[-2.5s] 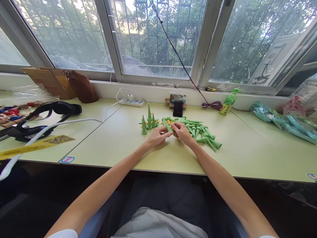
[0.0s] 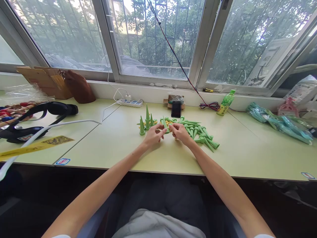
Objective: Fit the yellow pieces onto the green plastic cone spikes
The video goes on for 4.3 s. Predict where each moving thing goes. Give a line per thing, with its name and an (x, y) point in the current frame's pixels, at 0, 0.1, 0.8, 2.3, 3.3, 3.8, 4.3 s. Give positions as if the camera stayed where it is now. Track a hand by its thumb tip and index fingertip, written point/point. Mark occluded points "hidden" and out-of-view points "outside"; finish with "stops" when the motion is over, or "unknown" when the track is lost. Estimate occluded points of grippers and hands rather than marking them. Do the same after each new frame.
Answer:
left hand: (169, 129)/(166, 130) (169, 130)/(166, 130) (166, 129)/(167, 124) (170, 130)/(165, 130) (164, 123)/(162, 129) (170, 130)/(165, 132) (168, 131)/(168, 130)

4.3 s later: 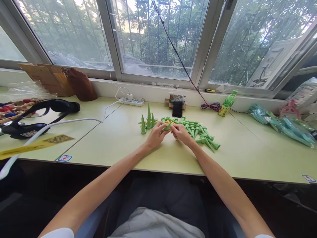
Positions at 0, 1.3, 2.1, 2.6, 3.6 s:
left hand: (169, 131)/(169, 130) (172, 131)/(164, 129) (169, 129)/(168, 127) (168, 124)/(168, 132) (168, 131)/(171, 129)

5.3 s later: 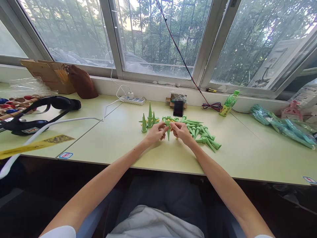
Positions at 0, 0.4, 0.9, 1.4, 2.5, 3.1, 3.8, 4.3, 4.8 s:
left hand: (173, 128)/(169, 130) (172, 128)/(170, 133) (171, 128)/(168, 136) (171, 128)/(167, 136) (172, 128)/(167, 136) (172, 128)/(168, 135) (171, 126)/(169, 134) (172, 128)/(168, 131) (167, 134)/(169, 128)

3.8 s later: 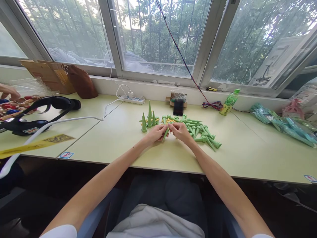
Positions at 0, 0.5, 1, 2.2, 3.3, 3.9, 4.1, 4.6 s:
small yellow plastic piece: hidden hidden hidden (172, 134) (171, 128) (171, 126) (171, 125) hidden
left hand: (171, 125)/(169, 133) (171, 127)/(168, 130) (167, 134)/(169, 128) (168, 128)/(168, 127) (171, 130)/(171, 130) (171, 129)/(170, 131) (169, 128)/(169, 130) (168, 129)/(169, 127)
right hand: (167, 123)/(172, 133) (168, 124)/(172, 133) (175, 125)/(176, 128) (174, 134)/(175, 135) (170, 124)/(173, 127) (170, 125)/(173, 127) (170, 124)/(173, 126) (176, 118)/(177, 123)

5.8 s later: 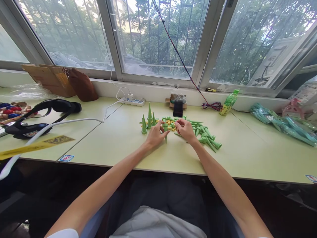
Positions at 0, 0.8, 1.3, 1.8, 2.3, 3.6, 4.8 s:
small yellow plastic piece: (175, 123) (171, 126) stops
right hand: (175, 122)/(175, 125) (171, 125)/(173, 127) (169, 128)/(171, 128) (169, 128)/(170, 128) (170, 124)/(173, 133) (171, 124)/(171, 127) (170, 126)/(172, 130)

